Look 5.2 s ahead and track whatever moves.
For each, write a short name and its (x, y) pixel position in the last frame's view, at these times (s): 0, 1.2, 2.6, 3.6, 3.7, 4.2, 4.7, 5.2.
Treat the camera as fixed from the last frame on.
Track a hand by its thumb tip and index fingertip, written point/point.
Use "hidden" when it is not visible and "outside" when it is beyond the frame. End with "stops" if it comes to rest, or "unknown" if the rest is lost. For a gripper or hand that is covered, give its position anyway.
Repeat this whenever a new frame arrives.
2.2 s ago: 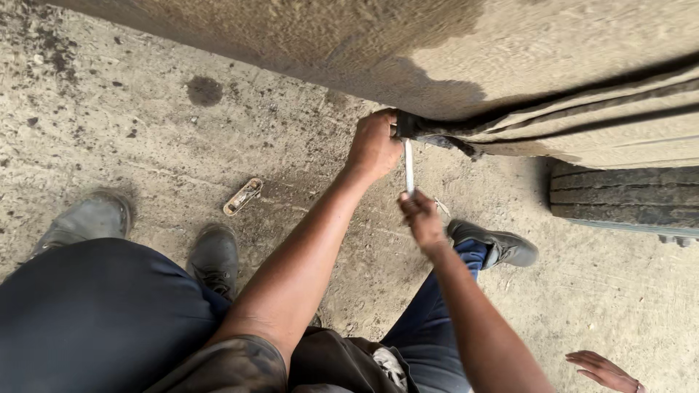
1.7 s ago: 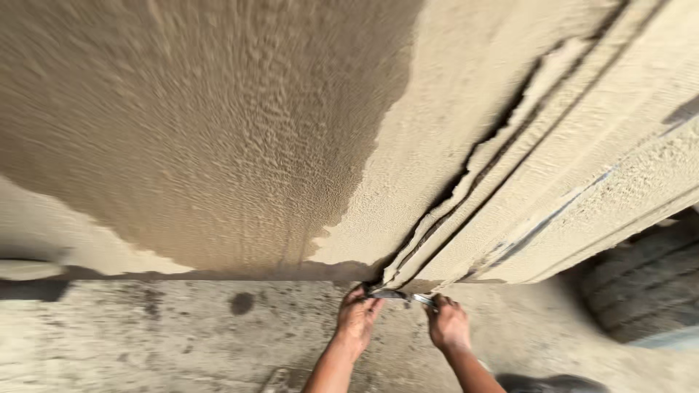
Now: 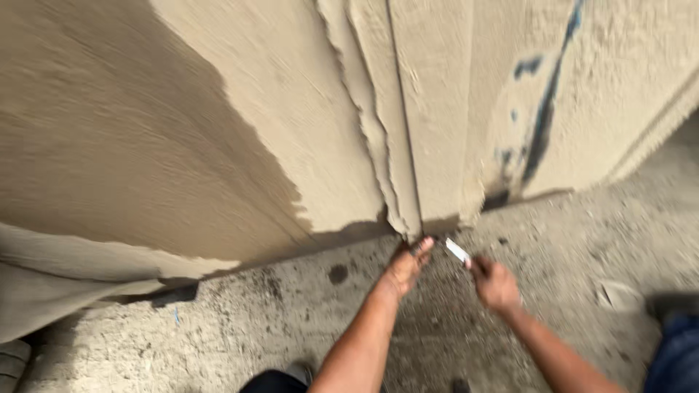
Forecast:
silver combination wrench: (464, 258) (500, 242) (493, 271) (491, 249) (481, 256) (498, 262) stops
left hand: (431, 242)/(425, 232) (455, 255)/(454, 241) (450, 264)/(441, 255) (435, 258)/(421, 245) (444, 260)/(433, 254) (450, 265)/(442, 262) stops
right hand: (468, 263)/(471, 261) (485, 226)/(498, 229) (495, 272)/(501, 280) (482, 247)/(490, 247) (489, 251)/(496, 260) (502, 265)/(511, 268) stops

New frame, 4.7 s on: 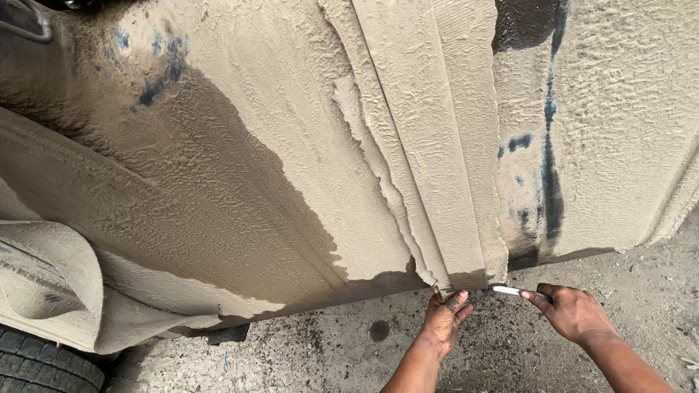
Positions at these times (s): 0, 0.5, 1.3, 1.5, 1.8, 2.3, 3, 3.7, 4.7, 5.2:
silver combination wrench: (522, 293) (522, 291) (514, 296) (511, 295) (505, 296) (436, 311) (530, 290) (455, 335) (437, 319) (491, 275)
left hand: (467, 294)/(461, 292) (467, 293)/(462, 291) (464, 290)/(458, 286) (461, 290)/(455, 286) (455, 290)/(450, 285) (441, 268)/(439, 261) (448, 277)/(445, 276) (469, 289)/(463, 282) (467, 266)/(464, 266) (469, 269)/(468, 255)
right hand: (526, 296)/(537, 299) (525, 295)/(537, 299) (520, 300)/(530, 299) (516, 300)/(526, 298) (513, 301)/(522, 299) (445, 296)/(429, 300) (493, 273)/(500, 270) (461, 313)/(450, 319) (456, 282)/(439, 286) (492, 276)/(490, 284)

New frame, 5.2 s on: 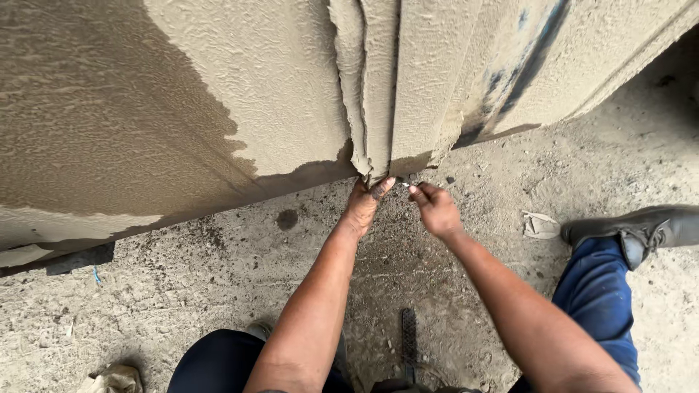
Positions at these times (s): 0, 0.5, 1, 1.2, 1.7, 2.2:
silver combination wrench: (413, 188) (450, 165) (350, 238) (377, 221) (457, 172) (465, 169)
left hand: (394, 182)/(392, 169) (400, 185)/(396, 170) (395, 180)/(387, 182) (395, 184)/(391, 178) (402, 164)/(398, 166) (404, 166)/(397, 170)
right hand: (415, 189)/(412, 197) (433, 165)/(457, 163) (366, 201)/(347, 196) (384, 194)/(371, 206) (443, 169)/(455, 183) (465, 171)/(489, 174)

